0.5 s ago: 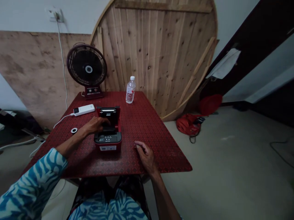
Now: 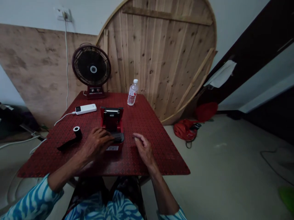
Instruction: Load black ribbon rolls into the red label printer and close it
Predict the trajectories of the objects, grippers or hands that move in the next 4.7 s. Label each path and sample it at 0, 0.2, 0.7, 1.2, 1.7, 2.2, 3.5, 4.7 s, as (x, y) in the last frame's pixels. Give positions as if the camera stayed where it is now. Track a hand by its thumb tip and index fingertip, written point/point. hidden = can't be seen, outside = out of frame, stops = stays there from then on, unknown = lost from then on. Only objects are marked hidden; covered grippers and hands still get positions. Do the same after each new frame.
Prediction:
black ribbon roll with white core: hidden hidden hidden hidden hidden hidden (110, 127) (144, 132)
left hand: (112, 141)/(115, 140) (111, 145)/(114, 143) (109, 149)/(112, 145) (102, 129)/(99, 121) (100, 135)/(101, 126) (100, 136)/(102, 124) (86, 128)/(88, 122) (78, 133)/(76, 128)
right hand: (135, 138)/(133, 134) (128, 117)/(126, 113) (123, 125)/(122, 121) (122, 128)/(123, 122) (126, 132)/(123, 128) (128, 132)/(125, 128) (115, 129)/(112, 123) (151, 138)/(155, 129)

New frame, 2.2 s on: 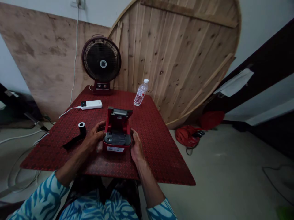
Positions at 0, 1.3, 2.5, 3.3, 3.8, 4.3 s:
black ribbon roll with white core: hidden (119, 127) (150, 135) stops
black ribbon roll with white core: (82, 128) (82, 128) (79, 128) (116, 124) hidden hidden
left hand: (105, 134)/(108, 122) (93, 126)/(95, 119) (82, 129)/(80, 124) (116, 128)/(118, 130) (114, 141)/(116, 134) (116, 146)/(118, 145)
right hand: (134, 133)/(131, 129) (122, 130)/(119, 123) (157, 143)/(162, 133) (157, 145)/(157, 139) (169, 144)/(170, 140) (135, 113)/(134, 108)

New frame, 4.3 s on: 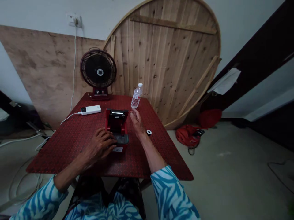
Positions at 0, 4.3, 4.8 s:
right hand: (131, 114)/(130, 110) (130, 154)/(130, 150) (130, 153)/(130, 149)

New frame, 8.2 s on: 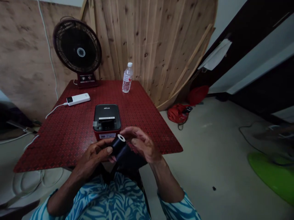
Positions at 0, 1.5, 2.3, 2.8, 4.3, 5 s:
black ribbon roll with white core: (118, 144) (104, 140) (77, 127) (75, 134) stops
left hand: (111, 148)/(116, 139) (98, 149)/(95, 135) (85, 125)/(85, 119) (95, 124)/(94, 118) stops
right hand: (133, 139)/(125, 132) (121, 146)/(114, 147) (123, 118)/(120, 114) (125, 121)/(122, 118) (108, 120)/(105, 120) (107, 117)/(100, 108)

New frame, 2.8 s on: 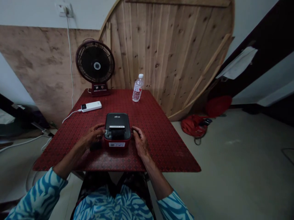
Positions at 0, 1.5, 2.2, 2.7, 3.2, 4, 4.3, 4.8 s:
black ribbon roll with white core: (96, 144) (96, 144) (96, 144) (96, 144) (92, 136) (109, 125) (115, 127) (115, 129)
black ribbon roll with white core: hidden hidden (116, 124) (145, 125) stops
left hand: (106, 131)/(105, 125) (106, 133)/(106, 124) (105, 133)/(106, 124) (97, 127)/(97, 120) (96, 137)/(97, 131) (100, 122)/(103, 123) (109, 124)/(110, 127) (109, 127)/(115, 131)
right hand: (134, 131)/(131, 127) (117, 128)/(115, 128) (118, 126)/(111, 117) (141, 125)/(144, 120) (156, 132)/(159, 126) (157, 137)/(155, 133) stops

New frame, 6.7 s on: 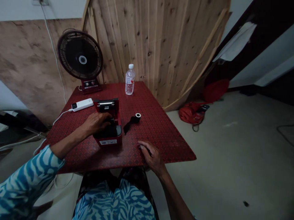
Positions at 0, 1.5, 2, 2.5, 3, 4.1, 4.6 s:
left hand: (109, 124)/(112, 119) (102, 130)/(110, 127) (100, 136)/(108, 136) (98, 140)/(106, 135) (98, 123)/(96, 115) (96, 129)/(98, 120) (97, 129)/(98, 120)
right hand: (142, 147)/(137, 144) (142, 147)/(137, 143) (123, 109)/(122, 103) (120, 121)/(117, 117) (120, 123)/(118, 115) (121, 137)/(121, 129) (121, 138)/(121, 130)

